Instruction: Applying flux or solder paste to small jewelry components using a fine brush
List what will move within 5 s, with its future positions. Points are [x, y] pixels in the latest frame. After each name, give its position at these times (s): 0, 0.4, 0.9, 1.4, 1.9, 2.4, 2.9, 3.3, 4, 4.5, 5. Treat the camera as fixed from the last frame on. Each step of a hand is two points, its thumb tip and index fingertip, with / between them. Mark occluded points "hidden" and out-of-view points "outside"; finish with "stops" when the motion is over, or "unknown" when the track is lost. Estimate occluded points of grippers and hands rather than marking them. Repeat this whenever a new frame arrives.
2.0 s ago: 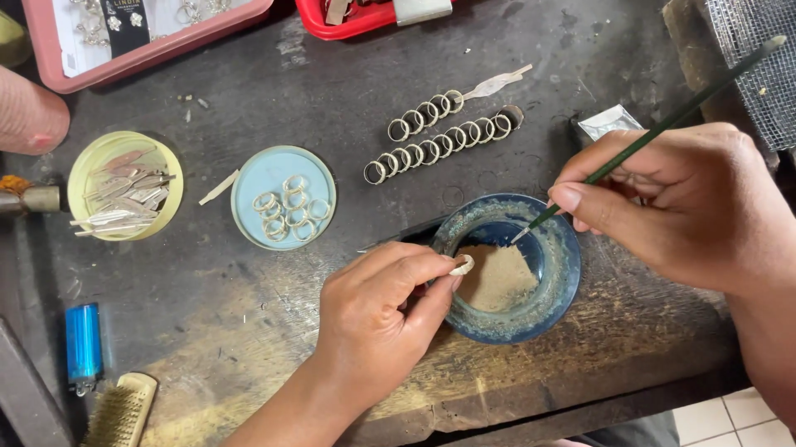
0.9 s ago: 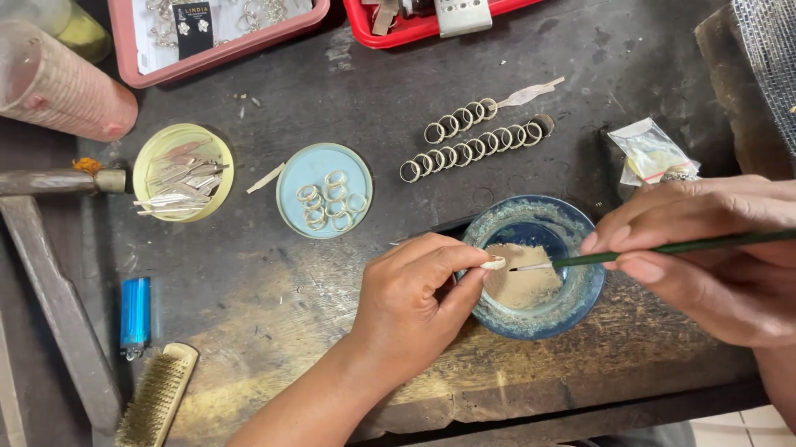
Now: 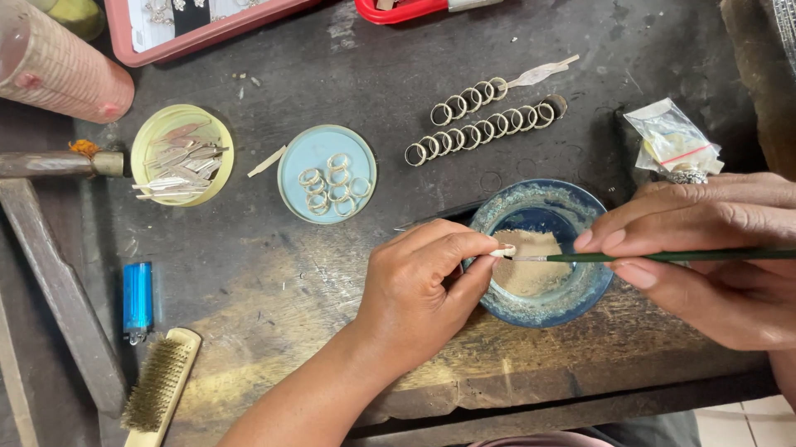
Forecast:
fine green-handled paintbrush: [674, 256] [677, 264] [672, 156] [665, 160] [669, 214] [647, 288] [647, 295] [646, 299] [662, 187] [663, 223] [657, 277]
left hand: [493, 250]/[496, 246] [491, 249]/[496, 247] [493, 255]/[488, 257] [493, 256]/[486, 260] [491, 253]/[486, 260] [494, 255]/[486, 265] [492, 256]/[485, 265] [491, 256]/[486, 263] [488, 258]/[487, 255] [490, 257]/[488, 257] [491, 260]/[489, 263]
right hand: [622, 260]/[603, 241] [623, 267]/[607, 247] [595, 177]/[594, 184] [587, 185]/[584, 188] [625, 221]/[604, 212] [596, 281]/[588, 258] [600, 292]/[589, 265] [599, 294]/[587, 270] [600, 204]/[584, 204] [615, 228]/[597, 219] [614, 278]/[600, 258]

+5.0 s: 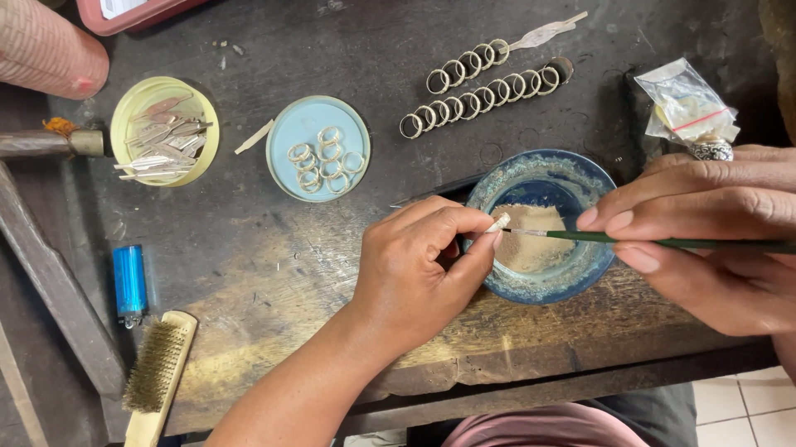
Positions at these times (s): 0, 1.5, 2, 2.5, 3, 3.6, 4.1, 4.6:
fine green-handled paintbrush: [672, 242] [689, 162] [679, 127] [666, 122] [677, 224] [664, 243] [663, 250] [671, 247]
right hand: [625, 245]/[610, 224] [631, 172]/[616, 172] [616, 139]/[608, 147] [595, 140]/[597, 151] [648, 225]/[638, 205] [605, 237]/[601, 217] [605, 244]/[600, 223] [625, 242]/[616, 223]

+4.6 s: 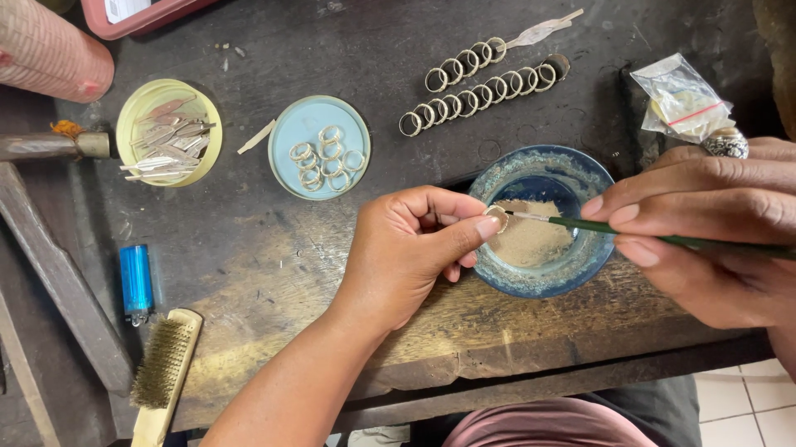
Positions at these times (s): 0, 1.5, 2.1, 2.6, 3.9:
fine green-handled paintbrush: [672, 238] [686, 172] [662, 228] [657, 232] [669, 114]
small silver ring: [495, 220] [478, 221] [474, 217] [475, 217] [477, 224]
left hand: [496, 223]/[488, 218] [487, 213]/[491, 220] [479, 211]/[485, 223] [481, 212]/[486, 222] [481, 220]/[486, 229]
right hand: [627, 234]/[618, 215] [635, 178]/[609, 171] [604, 228]/[602, 206] [595, 229]/[595, 206] [597, 136]/[596, 141]

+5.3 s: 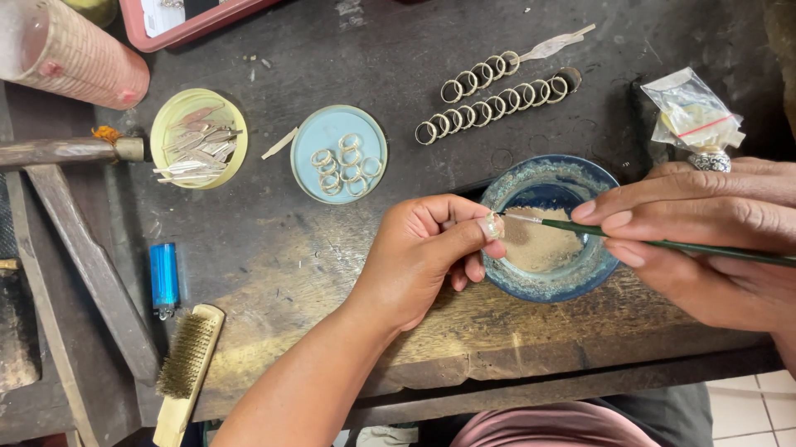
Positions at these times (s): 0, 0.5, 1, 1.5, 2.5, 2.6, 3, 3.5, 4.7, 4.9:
fine green-handled paintbrush: [659, 243] [659, 245] [669, 229] [677, 197] [679, 202] [680, 202] [681, 223] [669, 237] outside outside
small silver ring: [491, 226] [492, 227] [496, 231] [504, 237] [503, 223] [504, 221] [504, 212] [506, 216] [511, 201] [511, 219]
left hand: [495, 223]/[497, 229] [496, 223]/[497, 229] [496, 229]/[498, 233] [496, 232]/[497, 236] [496, 221]/[501, 211] [497, 220]/[500, 211] [504, 220]/[501, 220] [509, 224]/[504, 227] [510, 209]/[504, 211] [513, 229]/[505, 229]
right hand: [615, 245]/[601, 227] [610, 248]/[601, 226] [643, 236]/[637, 210] [658, 207]/[644, 187] [658, 211]/[638, 191] [659, 214]/[640, 191] [641, 232]/[634, 209] [621, 235]/[616, 219] [680, 167]/[669, 162] [713, 183]/[694, 183]

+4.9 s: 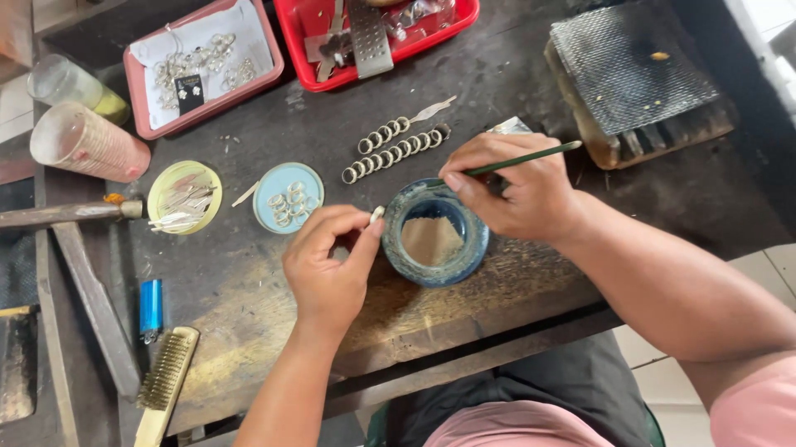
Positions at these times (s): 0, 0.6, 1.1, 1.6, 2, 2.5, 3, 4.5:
fine green-handled paintbrush: [505, 164] [546, 202] [584, 255] [532, 226] [521, 245] [518, 251] [518, 253] [642, 258]
small silver ring: [377, 215] [403, 264] [416, 256] [406, 242] [407, 243] [409, 244] [408, 244] [395, 253]
left hand: [381, 222]/[373, 221] [402, 270]/[397, 267] [416, 267]/[411, 265] [412, 252]/[405, 252] [413, 251]/[408, 251] [414, 252]/[409, 252] [413, 252]/[408, 251] [398, 263]/[388, 255]
right hand: [442, 169]/[444, 173] [496, 216]/[492, 218] [552, 263]/[547, 267] [507, 231]/[507, 233] [490, 247]/[494, 251] [491, 248]/[491, 248] [491, 248]/[492, 250] [616, 261]/[587, 256]

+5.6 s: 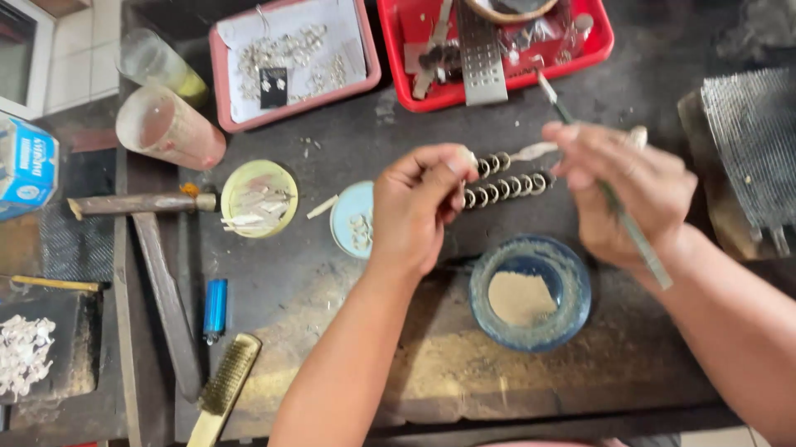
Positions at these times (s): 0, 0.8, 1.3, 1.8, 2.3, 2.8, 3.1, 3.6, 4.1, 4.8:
fine green-handled paintbrush: [603, 184] [555, 181] [556, 185] [561, 185] [596, 186] [599, 189] [598, 185] [597, 188] [592, 185] [604, 187]
small silver ring: [468, 159] [480, 189] [481, 190] [478, 189] [444, 172] [448, 172] [454, 179] stops
left hand: [462, 161]/[463, 160] [479, 184]/[485, 184] [480, 187]/[484, 192] [477, 188]/[479, 191] [442, 172]/[446, 171] [438, 173]/[445, 174] [436, 183]/[450, 189] [440, 187]/[453, 195] [436, 186]/[449, 193] [466, 175]/[456, 196]
right hand: [585, 161]/[569, 135] [540, 172]/[521, 167] [539, 173]/[523, 171] [543, 174]/[526, 169] [583, 172]/[565, 165] [591, 182]/[569, 182] [589, 181]/[567, 182] [588, 181]/[564, 182] [585, 176]/[567, 170] [595, 188]/[570, 180]

